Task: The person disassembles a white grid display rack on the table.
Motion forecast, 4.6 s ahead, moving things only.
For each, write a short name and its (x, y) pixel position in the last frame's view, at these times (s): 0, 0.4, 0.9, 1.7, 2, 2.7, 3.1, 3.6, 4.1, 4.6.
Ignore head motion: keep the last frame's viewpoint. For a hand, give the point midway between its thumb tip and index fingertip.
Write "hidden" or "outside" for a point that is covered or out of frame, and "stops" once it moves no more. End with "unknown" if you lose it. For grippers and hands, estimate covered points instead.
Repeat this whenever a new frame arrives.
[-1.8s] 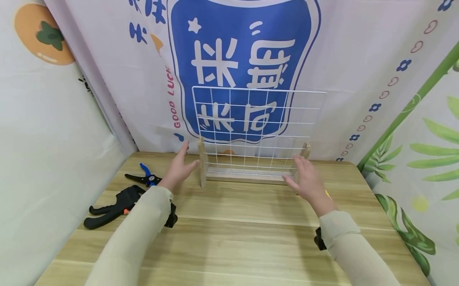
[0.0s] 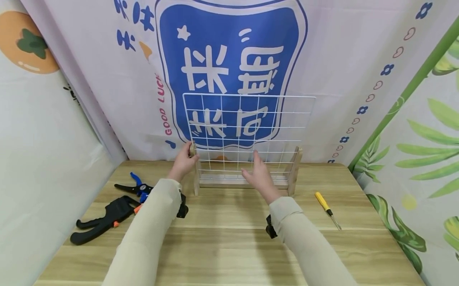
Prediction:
white wire grid panel: (246, 140) (246, 140) (245, 142) (244, 146) (243, 148) (244, 154) (244, 157) (246, 159) (247, 161) (248, 164)
wooden rack stand: (243, 183) (243, 183) (243, 185) (242, 191) (241, 193) (242, 198) (242, 201) (243, 204) (245, 208) (245, 210)
left hand: (189, 147) (188, 148) (188, 151) (184, 160) (183, 165) (183, 174) (183, 179) (182, 183) (183, 190) (184, 194)
right hand: (243, 159) (244, 160) (243, 161) (239, 165) (239, 165) (238, 167) (238, 168) (239, 170) (242, 172) (244, 173)

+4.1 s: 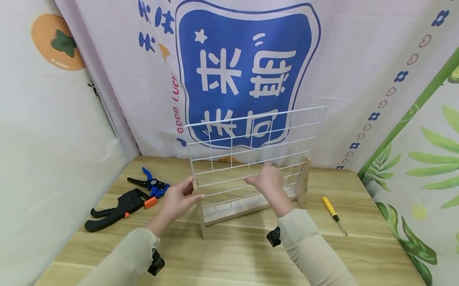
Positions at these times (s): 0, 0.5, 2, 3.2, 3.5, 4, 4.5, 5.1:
left hand: (193, 185) (194, 189) (195, 191) stops

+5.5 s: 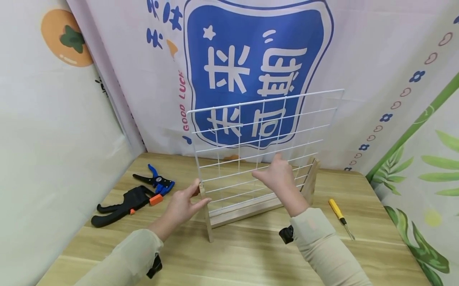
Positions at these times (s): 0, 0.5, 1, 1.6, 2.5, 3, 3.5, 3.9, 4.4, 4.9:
white wire grid panel: (263, 155) (263, 154) (264, 147) (264, 143) (264, 139) (264, 135) (262, 134) (263, 133) (263, 132) (262, 129)
right hand: (258, 165) (259, 162) (259, 158) (261, 151) (261, 150) (261, 148) (260, 148) (261, 146) stops

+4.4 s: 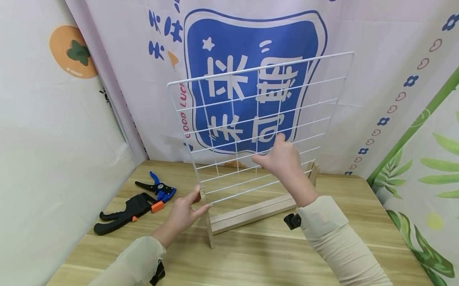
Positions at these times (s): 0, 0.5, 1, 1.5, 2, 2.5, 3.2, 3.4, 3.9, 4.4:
white wire grid panel: (261, 137) (260, 134) (259, 134) (260, 132) (257, 130) (263, 136) (290, 153) (299, 161) (317, 179) (323, 190)
right hand: (259, 149) (259, 148) (259, 148) (258, 146) (258, 144) (263, 151) (279, 174) (285, 178) (302, 190) (307, 201)

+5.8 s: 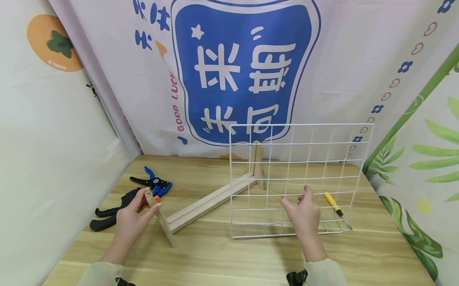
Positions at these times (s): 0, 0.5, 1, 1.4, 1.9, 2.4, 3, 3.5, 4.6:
white wire grid panel: (294, 184) (289, 182) (287, 180) (285, 179) (282, 178) (279, 181) (275, 190) (275, 195) (275, 197)
wooden rack stand: (215, 200) (203, 199) (192, 199) (188, 200) (178, 200) (176, 197) stops
left hand: (149, 198) (139, 199) (127, 200) (120, 203) (111, 206) (114, 206) stops
right hand: (287, 191) (284, 187) (282, 183) (278, 179) (276, 176) (271, 178) (267, 187) (267, 194) (268, 197)

